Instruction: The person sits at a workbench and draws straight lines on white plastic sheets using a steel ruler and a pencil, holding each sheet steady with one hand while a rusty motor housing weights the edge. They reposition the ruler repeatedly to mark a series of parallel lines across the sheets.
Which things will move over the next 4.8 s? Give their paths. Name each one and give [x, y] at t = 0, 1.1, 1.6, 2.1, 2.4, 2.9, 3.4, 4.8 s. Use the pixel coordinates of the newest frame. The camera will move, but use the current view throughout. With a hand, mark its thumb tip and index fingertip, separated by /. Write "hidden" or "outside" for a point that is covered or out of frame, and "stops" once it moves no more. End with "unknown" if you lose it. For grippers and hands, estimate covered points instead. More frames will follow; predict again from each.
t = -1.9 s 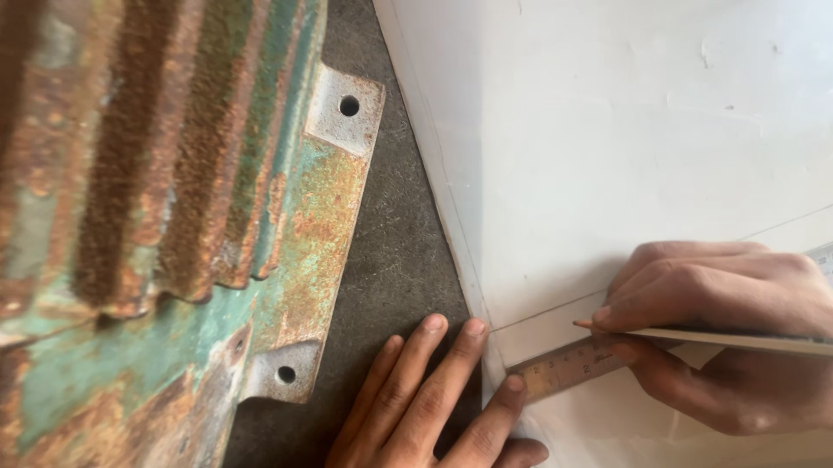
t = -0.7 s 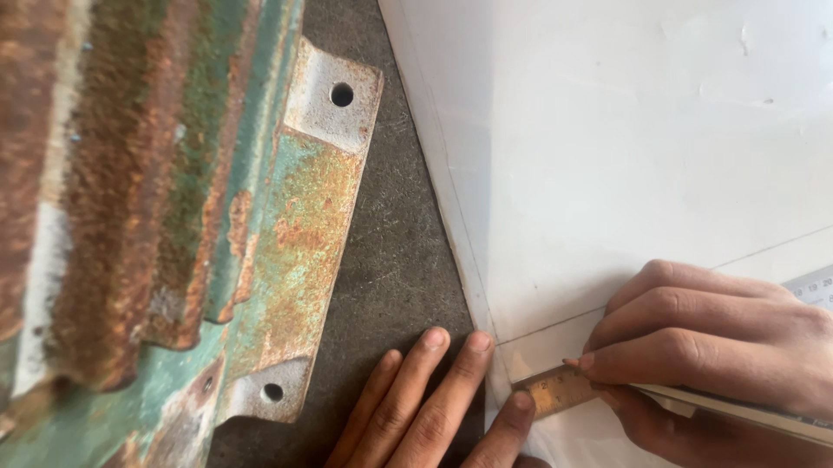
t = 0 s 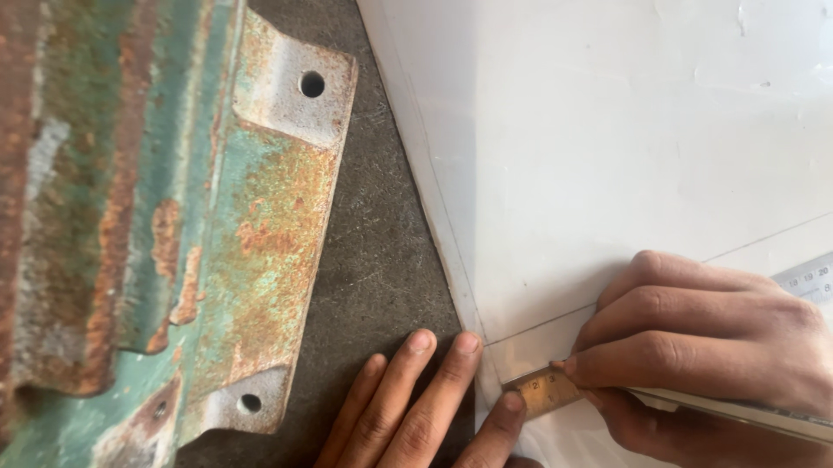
striped pencil: [742, 412] [731, 415] [742, 407] [749, 398] [766, 368] [792, 372] [810, 380] [792, 376]
left hand: [500, 461]/[506, 397] outside/[504, 404] outside/[512, 398] outside/[512, 395] outside/[512, 395] outside/[503, 402] [512, 461]/[505, 403] outside/[505, 405]
right hand: [575, 397]/[577, 370] [570, 404]/[576, 380] [573, 392]/[582, 372] [576, 382]/[582, 364] [603, 376]/[613, 354] [629, 370]/[633, 344] [629, 373]/[636, 349] [627, 370]/[628, 344]

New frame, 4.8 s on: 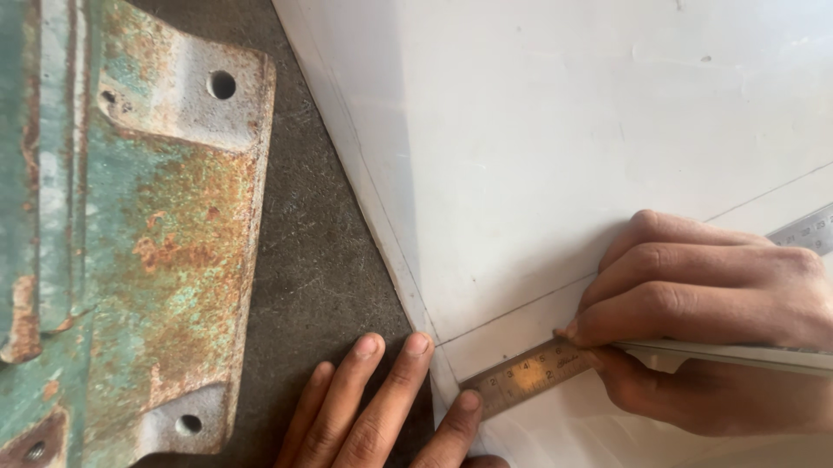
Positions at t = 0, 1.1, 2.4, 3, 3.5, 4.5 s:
striped pencil: [742, 354] [819, 324] [749, 317] [795, 339] [791, 344] [824, 306]
left hand: outside/[468, 396] [460, 455]/[455, 401] outside/[466, 393] [449, 448]/[449, 406] [446, 435]/[439, 398] [451, 436]/[445, 391]
right hand: [587, 356]/[585, 330] [638, 328]/[646, 307] [621, 322]/[629, 304] [628, 344]/[636, 315] [624, 349]/[633, 318] [663, 319]/[672, 299]

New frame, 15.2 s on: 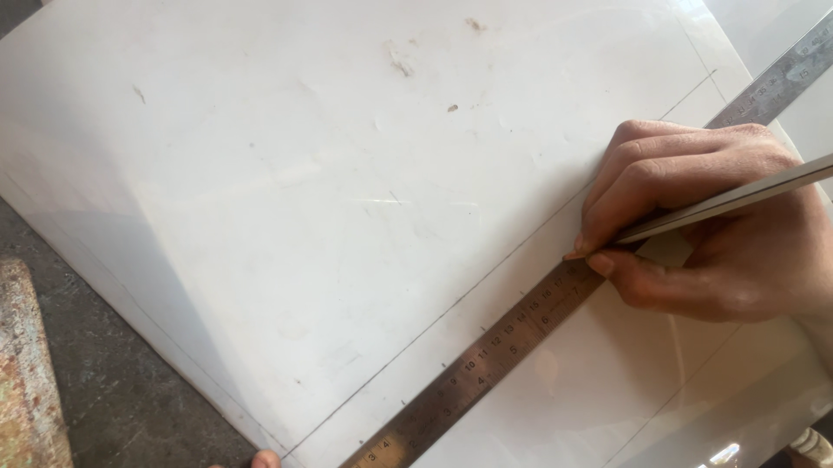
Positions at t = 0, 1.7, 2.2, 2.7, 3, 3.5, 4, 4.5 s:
striped pencil: [722, 203] [712, 209] [717, 192] [745, 168] [714, 144] [706, 100] [708, 90] [727, 75]
right hand: [607, 260]/[605, 247] [591, 258]/[590, 249] [604, 250]/[605, 240] [608, 248]/[604, 239] [597, 224]/[596, 216] [589, 192]/[583, 184] [594, 185]/[587, 180] [602, 170]/[594, 161]

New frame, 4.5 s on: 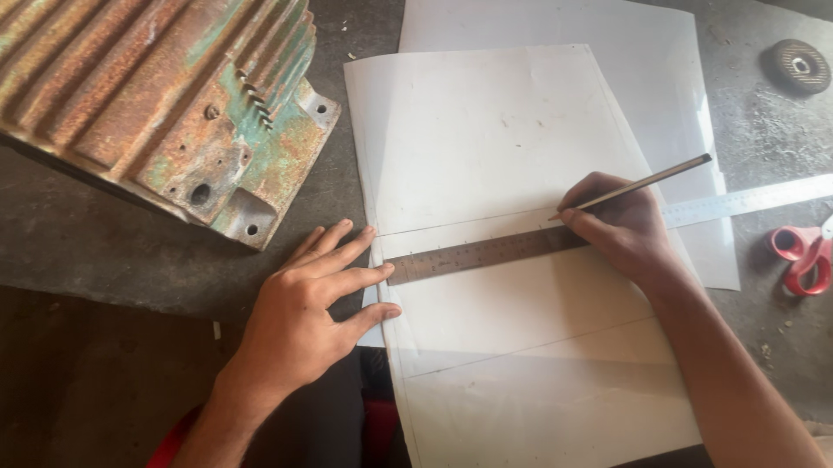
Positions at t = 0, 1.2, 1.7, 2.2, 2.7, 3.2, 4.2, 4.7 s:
striped pencil: [630, 187] [629, 190] [626, 192] [622, 194] [641, 191] [653, 192] [671, 202] [670, 202]
left hand: [396, 315]/[386, 275] [396, 316]/[387, 273] [392, 317]/[383, 274] [383, 318]/[377, 280] [381, 319]/[376, 283] [368, 330]/[364, 292] [305, 367]/[318, 339] [305, 368]/[319, 339]
right hand: [567, 217]/[565, 213] [567, 219]/[565, 216] [565, 221]/[562, 218] [561, 223]/[558, 221] [571, 219]/[570, 216] [592, 226]/[588, 222] [590, 232]/[591, 226] [587, 232]/[590, 225]

